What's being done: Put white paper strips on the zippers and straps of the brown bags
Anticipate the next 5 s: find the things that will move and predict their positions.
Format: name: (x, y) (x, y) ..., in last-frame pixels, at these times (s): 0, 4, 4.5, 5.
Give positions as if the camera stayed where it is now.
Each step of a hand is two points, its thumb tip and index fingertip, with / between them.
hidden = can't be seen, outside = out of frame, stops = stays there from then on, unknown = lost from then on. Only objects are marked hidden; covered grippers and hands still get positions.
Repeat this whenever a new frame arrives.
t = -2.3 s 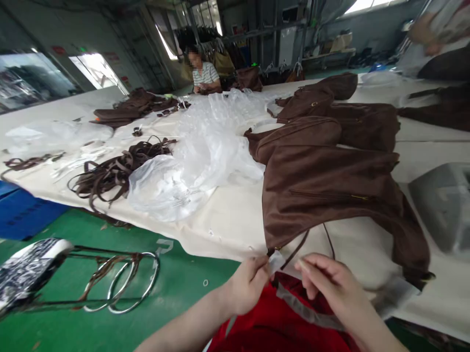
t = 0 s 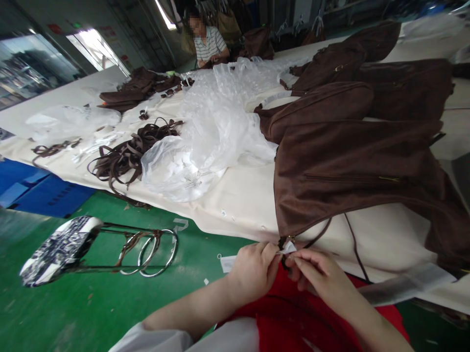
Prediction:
brown shoulder bag: (356, 171) (366, 164) stops

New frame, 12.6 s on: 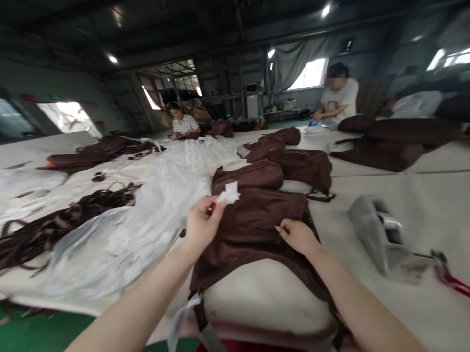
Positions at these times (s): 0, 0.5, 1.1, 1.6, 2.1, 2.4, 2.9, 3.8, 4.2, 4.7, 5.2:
brown shoulder bag: (253, 225) (256, 222) (258, 218) (257, 214) (239, 218) (227, 217) (238, 220) (232, 229) (225, 230) (240, 222) (238, 224)
small white paper piece: (230, 194) (336, 228) (305, 210) (265, 224) (256, 234) (264, 242) (265, 242) (264, 242) (266, 243) (268, 246) (264, 239)
left hand: (223, 202)/(223, 201) (336, 227)/(337, 222) (303, 203)/(306, 202) (262, 213)/(272, 221) (255, 230)/(256, 238) (259, 237)/(260, 245) (262, 242)/(265, 249) (264, 244)/(267, 246) (269, 250)/(267, 246) (267, 252)/(269, 246) (261, 244)/(268, 245)

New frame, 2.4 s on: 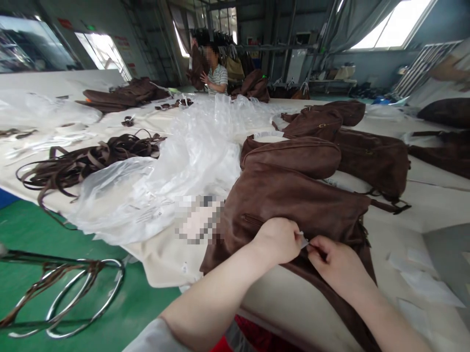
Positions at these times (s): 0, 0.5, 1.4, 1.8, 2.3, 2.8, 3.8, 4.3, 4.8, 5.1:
brown shoulder bag: (292, 212) (304, 220) (296, 226) (292, 226) (309, 224) (299, 224) stops
left hand: (301, 235)/(299, 244) (301, 241)/(302, 249) (305, 244)/(306, 246) (311, 255)/(306, 247) (309, 256)/(312, 249) (299, 242)/(308, 246) (301, 242)/(307, 244) (307, 239)/(309, 238) (311, 237)/(308, 239) (303, 244)/(307, 242)

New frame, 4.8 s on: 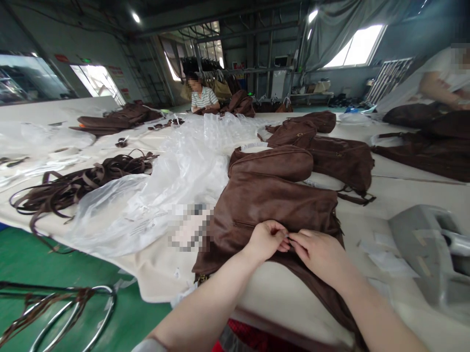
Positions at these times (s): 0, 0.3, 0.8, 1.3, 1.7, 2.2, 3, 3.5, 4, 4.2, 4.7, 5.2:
piece of clear tape: hidden hidden hidden outside outside outside (308, 235) (291, 240) (287, 246) (289, 243) stops
left hand: (288, 231)/(286, 234) (284, 239)/(287, 237) (284, 239)/(288, 239) (286, 239)/(287, 239) (287, 239)/(288, 239) (287, 239)/(288, 240) (282, 243)/(286, 231) (282, 243)/(287, 233) (287, 245)/(290, 245) (287, 243)/(291, 245) stops
right hand: (299, 241)/(293, 242) (431, 253)/(433, 243) outside outside outside outside (312, 235)/(312, 241) (289, 241)/(293, 249) (285, 249)/(285, 256) (286, 244)/(287, 254) (296, 242)/(300, 251) (295, 244)/(299, 254)

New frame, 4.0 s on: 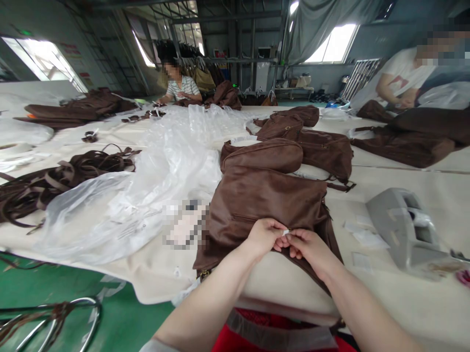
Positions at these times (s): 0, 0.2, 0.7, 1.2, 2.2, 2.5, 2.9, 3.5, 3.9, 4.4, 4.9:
small white paper piece: (285, 233) (286, 230) (290, 228) (289, 229) (285, 237) (291, 230) (295, 229) (299, 227) (299, 226) (298, 225) (297, 223)
left hand: (285, 232)/(288, 232) (285, 230)/(289, 231) (286, 234)/(291, 230) (286, 232)/(293, 231) (284, 221)/(286, 217) (293, 224)/(289, 219) (291, 220)/(288, 221) (294, 223)/(290, 222) (297, 226)/(291, 224) (296, 224)/(292, 219) (296, 222)/(292, 218)
right hand: (284, 236)/(283, 242) (284, 231)/(285, 240) (295, 228)/(298, 236) (294, 230)/(297, 238) (284, 233)/(287, 247) (293, 234)/(294, 242) (298, 234)/(298, 239) (298, 229)/(300, 238) (297, 229)/(305, 238) (303, 230)/(305, 238) (305, 227)/(305, 223)

